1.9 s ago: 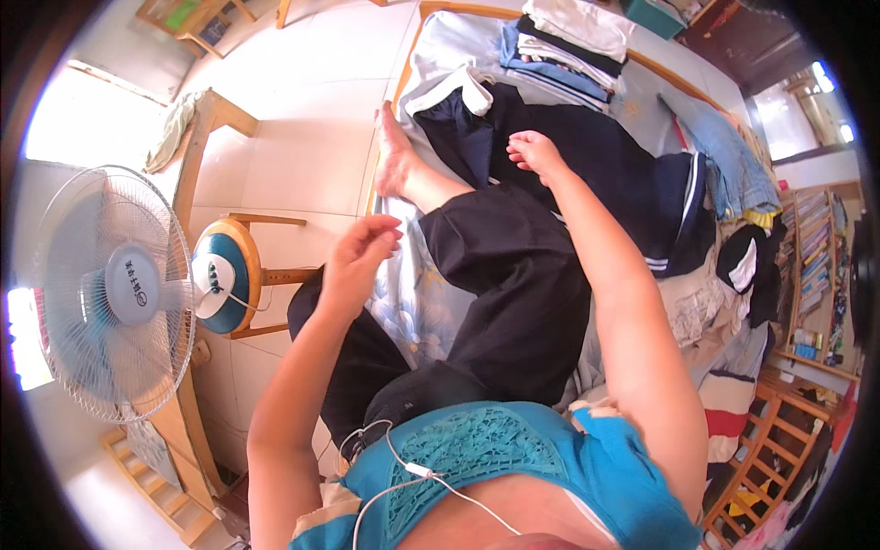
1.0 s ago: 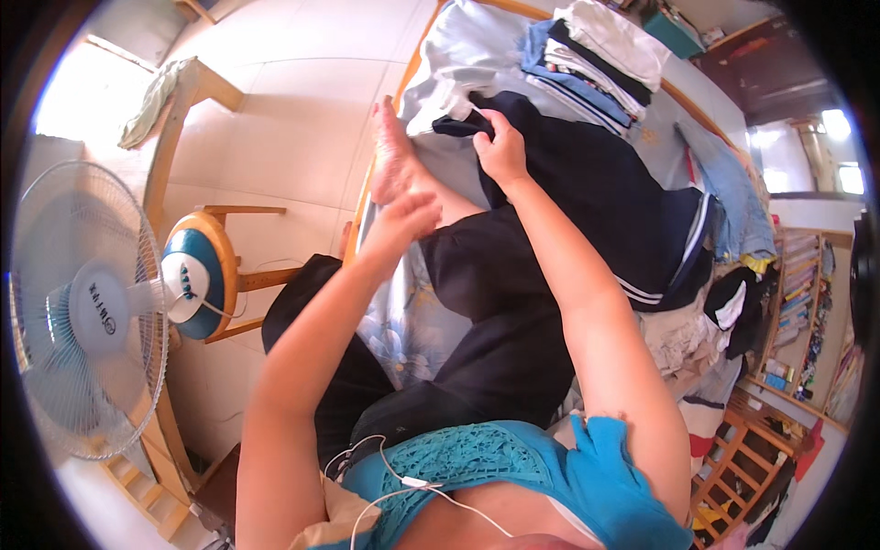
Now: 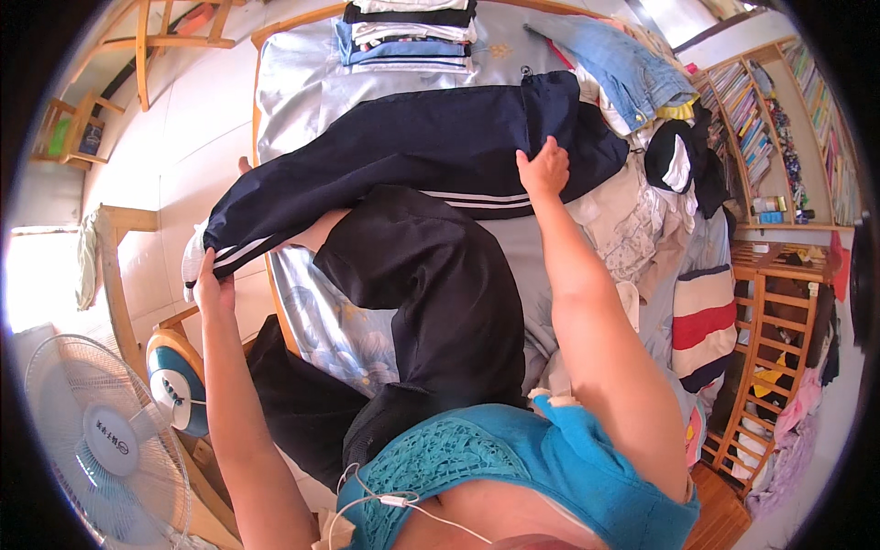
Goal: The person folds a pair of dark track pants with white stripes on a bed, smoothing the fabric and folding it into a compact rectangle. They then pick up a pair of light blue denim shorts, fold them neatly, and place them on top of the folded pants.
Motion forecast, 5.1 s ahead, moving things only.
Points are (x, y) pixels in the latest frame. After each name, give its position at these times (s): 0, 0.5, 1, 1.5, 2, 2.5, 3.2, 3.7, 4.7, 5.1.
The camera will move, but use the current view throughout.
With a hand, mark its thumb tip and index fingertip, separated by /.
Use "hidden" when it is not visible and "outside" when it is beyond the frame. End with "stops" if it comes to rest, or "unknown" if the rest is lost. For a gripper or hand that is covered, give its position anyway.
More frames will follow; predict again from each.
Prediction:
dark track pants with white stripes: (413, 144) (412, 146) (387, 154) (375, 179) (393, 213) (411, 168) (393, 177) (435, 162) (442, 173) (418, 175)
left hand: (208, 249)/(207, 248) (167, 240)/(174, 239) (162, 234)/(167, 231) (97, 242)/(107, 231) (119, 203)/(127, 198) (210, 226)/(207, 227) (261, 186)/(261, 177) (360, 251)/(323, 225) (278, 276)/(272, 256) (301, 271)/(297, 241)
right hand: (525, 151)/(549, 144) (580, 186)/(594, 188) (603, 149)/(603, 150) (690, 60)/(682, 61) (665, 9)/(660, 9) (633, 170)/(645, 176) (398, 241)/(388, 211) (481, 160)/(481, 167) (465, 176)/(470, 174) (438, 166)/(453, 154)

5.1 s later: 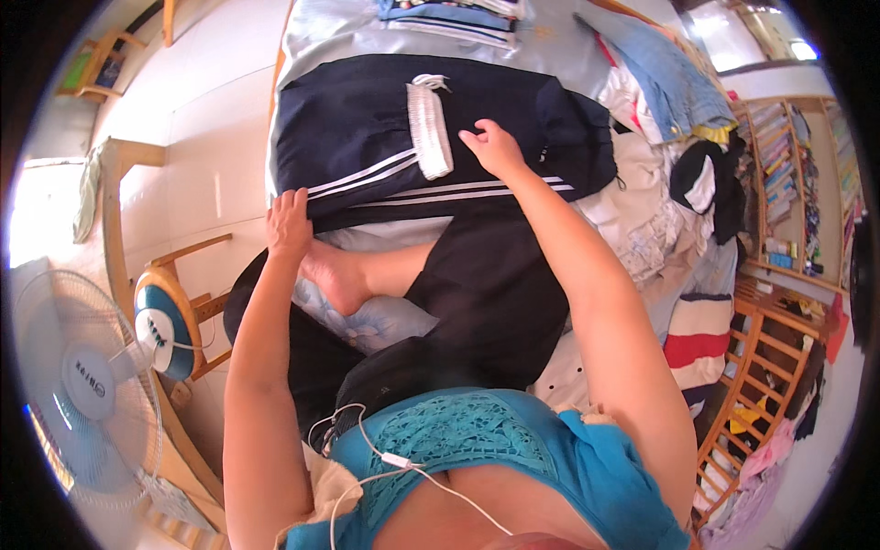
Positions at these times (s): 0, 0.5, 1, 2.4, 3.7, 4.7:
dark track pants with white stripes: (440, 140) (415, 139) (430, 138) (414, 141) (372, 136) (413, 145)
left hand: (303, 222)/(303, 190) (262, 229)/(259, 206) (359, 202)/(347, 174) (341, 142)/(344, 146) (207, 173)/(210, 175) (186, 198)/(191, 195)
right hand: (462, 135)/(479, 126) (369, 144)/(372, 138) (501, 118)/(508, 111) (439, 151)/(436, 141) (455, 62)/(454, 55) (551, 128)/(580, 112)

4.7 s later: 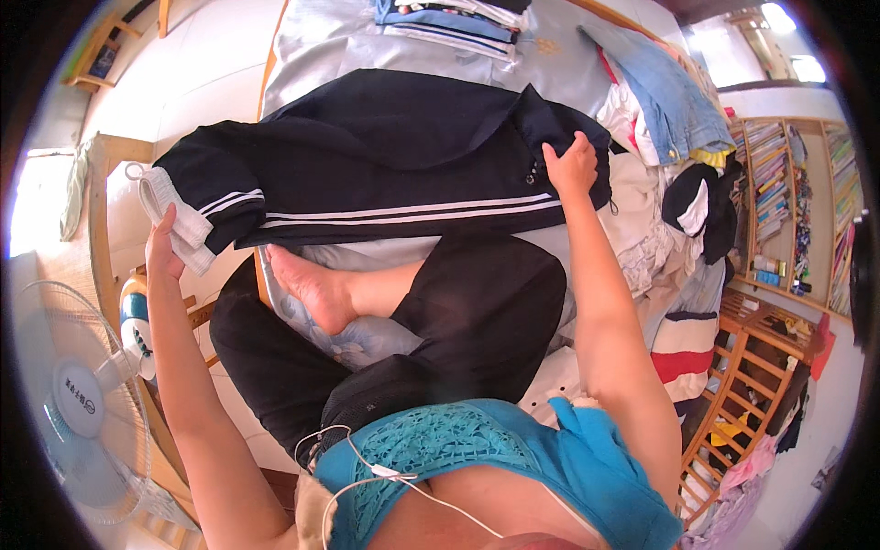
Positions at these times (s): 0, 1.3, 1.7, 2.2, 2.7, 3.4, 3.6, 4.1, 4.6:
dark track pants with white stripes: (406, 162) (410, 162) (378, 160) (363, 171) (351, 171) (374, 176) (403, 169) (430, 173) (438, 176)
left hand: (172, 206)/(178, 201) (167, 192)/(177, 190) (168, 195)/(173, 194) (162, 205)/(169, 201) (161, 208)/(163, 207) (170, 187)/(173, 182) (224, 157)/(226, 151) (341, 165)/(336, 157) (336, 168)/(333, 160)
right hand: (547, 148)/(578, 133) (621, 133)/(629, 117) (441, 85)/(449, 70) (448, 162)/(429, 156) (341, 115)/(352, 97) (348, 182)/(344, 150) (422, 149)/(420, 130) (604, 138)/(610, 127) (620, 146)/(611, 126)

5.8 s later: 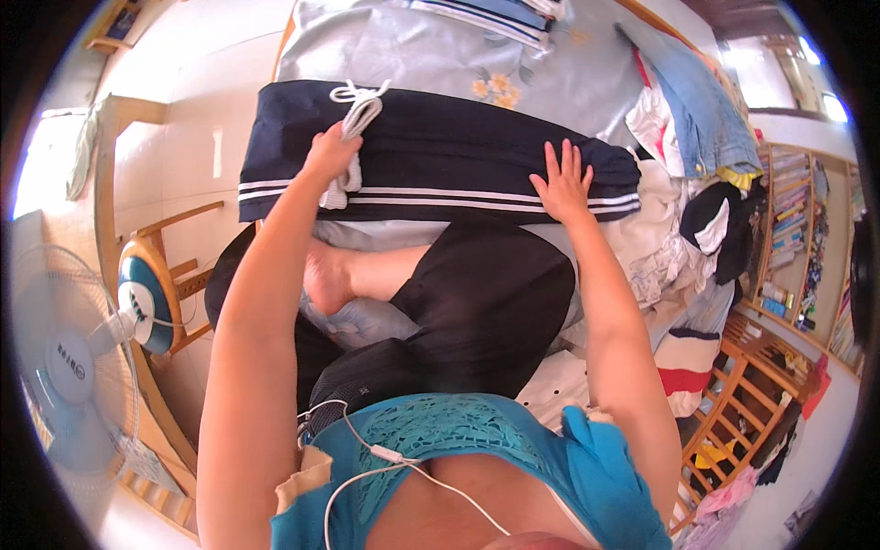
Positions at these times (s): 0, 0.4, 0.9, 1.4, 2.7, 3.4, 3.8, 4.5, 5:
dark track pants with white stripes: (440, 155) (435, 156) (437, 155) (454, 158) (455, 157) (437, 158) (402, 151) stops
left hand: (355, 141)/(349, 128) (383, 134)/(363, 121) (344, 140)/(321, 109) (396, 180)/(388, 139) unknown

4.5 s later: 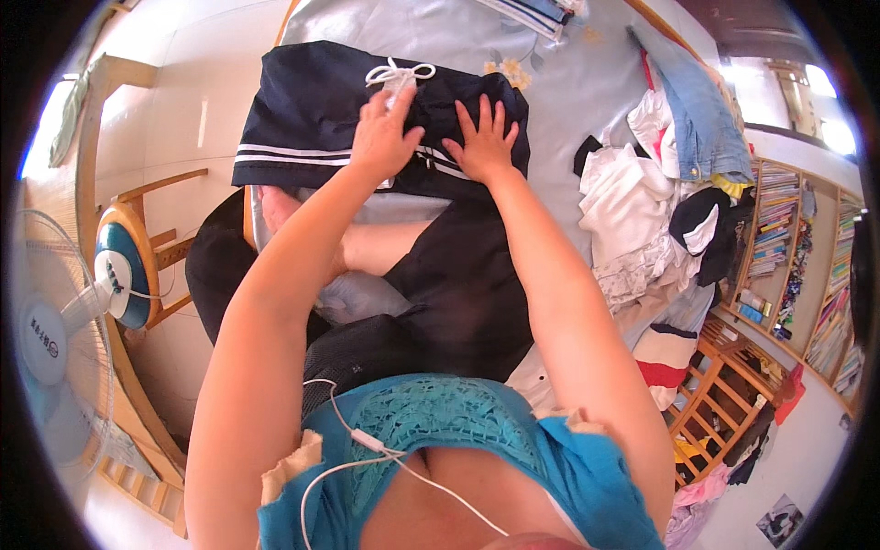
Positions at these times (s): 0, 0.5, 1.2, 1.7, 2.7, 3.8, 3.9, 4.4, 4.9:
dark track pants with white stripes: (406, 126) (399, 129) (380, 125) (429, 136) (448, 139) (384, 122) (390, 120) (388, 102) (399, 83)
left hand: (411, 133)/(410, 94) (395, 145)/(375, 111) (289, 99)/(284, 95) (368, 124)/(348, 104) (374, 125)/(351, 100) (380, 193)/(394, 183) (351, 192)/(365, 180) (173, 381)/(169, 371) (342, 467)/(331, 466)
right hand: (446, 144)/(459, 105) (408, 165)/(429, 117) (454, 131)/(477, 100) (636, 162)/(636, 149) (659, 159)/(656, 140) (424, 115)/(434, 86) (424, 141)/(430, 106) (434, 142)/(433, 113) (448, 129)/(455, 102)

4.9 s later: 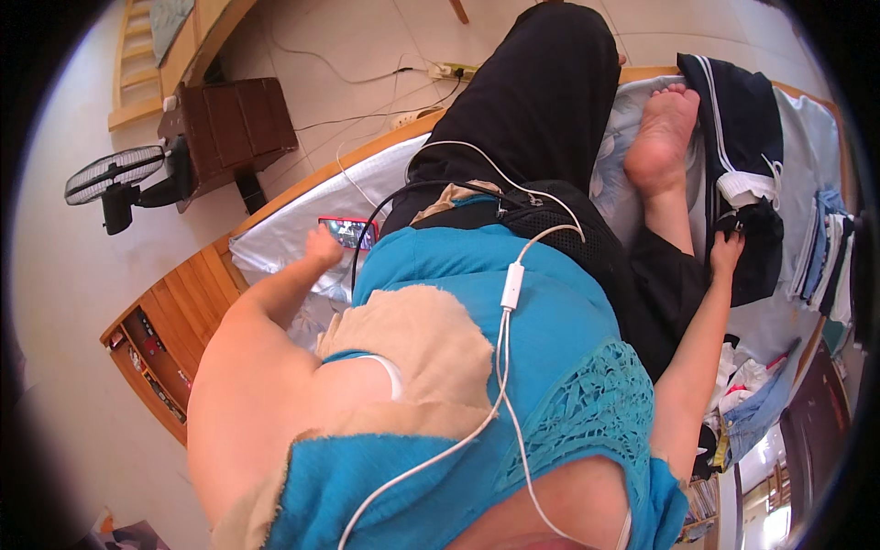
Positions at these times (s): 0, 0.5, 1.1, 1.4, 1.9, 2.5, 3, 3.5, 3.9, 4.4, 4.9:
dark track pants with white stripes: (743, 179) (745, 183) (743, 181) (739, 180) (740, 183) (735, 197) (734, 194) (742, 188) (735, 190) (725, 199) (733, 242)
left hand: (335, 240)/(325, 226) (374, 251)/(355, 236) (350, 105)/(333, 85) (581, 44)/(596, 24) (711, 177)/(735, 166) (740, 144)/(743, 130) (723, 182)/(744, 178) (763, 151)/(769, 133) (713, 166)/(739, 178) (723, 181)/(747, 194) (742, 226)/(758, 221)
right hand: (719, 227)/(734, 224) (719, 233)/(736, 228) (729, 241)/(740, 238) (734, 263)/(742, 269) (708, 211)/(748, 215) (736, 232)/(755, 235) (734, 230)/(754, 229) (732, 200)/(742, 205) (741, 243)/(748, 237) (735, 310)/(731, 315) (751, 358)/(752, 354)

